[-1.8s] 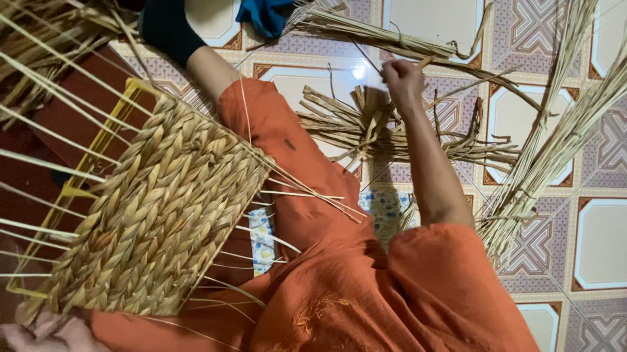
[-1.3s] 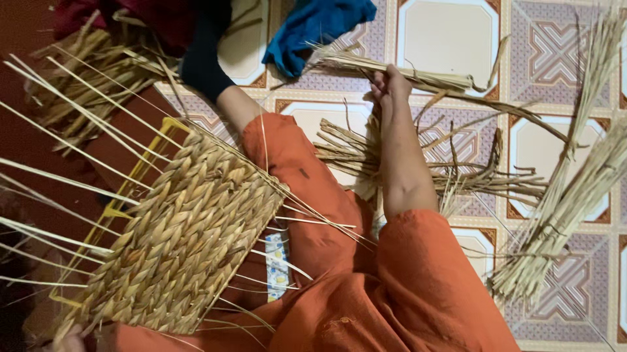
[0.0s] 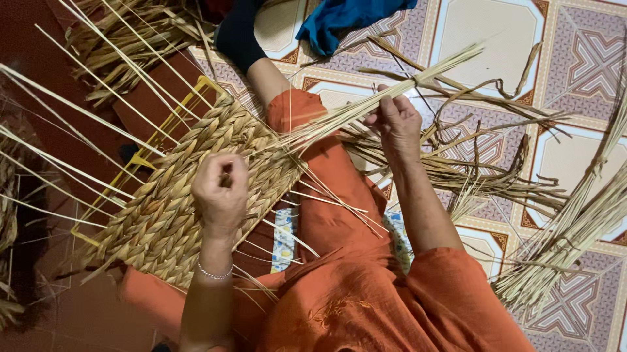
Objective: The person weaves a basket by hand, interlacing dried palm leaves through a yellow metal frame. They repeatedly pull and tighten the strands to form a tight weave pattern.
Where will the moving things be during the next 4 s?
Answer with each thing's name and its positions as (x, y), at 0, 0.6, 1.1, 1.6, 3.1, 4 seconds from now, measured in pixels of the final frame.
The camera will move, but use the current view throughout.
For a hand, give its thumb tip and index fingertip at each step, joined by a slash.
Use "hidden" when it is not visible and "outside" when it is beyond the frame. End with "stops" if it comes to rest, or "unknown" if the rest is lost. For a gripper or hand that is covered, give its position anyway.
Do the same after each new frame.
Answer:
tied bundle of thin pale strips: (377, 100) (385, 92) (403, 85) (388, 83) (391, 90) (357, 98)
pair of thin pale strips: (289, 137) (232, 154) (191, 165) (216, 159) (175, 165) (209, 173)
left hand: (235, 155)/(239, 159) (111, 215)/(113, 224) (60, 248)/(66, 260) (134, 197)/(130, 193) (116, 215)/(113, 214) (166, 255)/(166, 254)
right hand: (387, 97)/(380, 91) (397, 87)/(393, 87) (416, 82)/(412, 88) (397, 80)/(394, 83) (407, 87)/(402, 93) (209, 146)/(198, 140)

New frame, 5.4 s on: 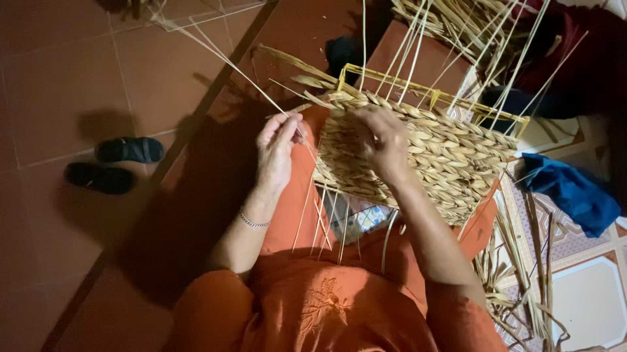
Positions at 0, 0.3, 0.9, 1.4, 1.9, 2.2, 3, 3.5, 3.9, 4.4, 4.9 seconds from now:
pair of thin pale strips: (269, 101) (273, 107) (285, 101) (326, 126) (329, 133) (329, 140) (330, 127) (329, 121) (332, 116) (332, 116) (328, 128)
left hand: (292, 121)/(299, 119) (290, 125)/(296, 129) (313, 127)/(317, 123) (330, 100)/(330, 93) (336, 107)/(340, 96) (333, 108)/(332, 98) (331, 85)/(328, 75) (332, 85)/(326, 75) (346, 89)/(345, 85) (335, 75)/(351, 73) (318, 86)/(330, 86)
right hand: (356, 122)/(350, 114) (342, 107)/(326, 88) (348, 73)/(346, 70) (350, 79)/(346, 66) (323, 89)/(331, 81) (323, 71)/(327, 70) (339, 70)/(331, 57) (370, 86)/(364, 79) (362, 84)/(360, 74) (370, 94)/(352, 76) (326, 104)/(322, 81)

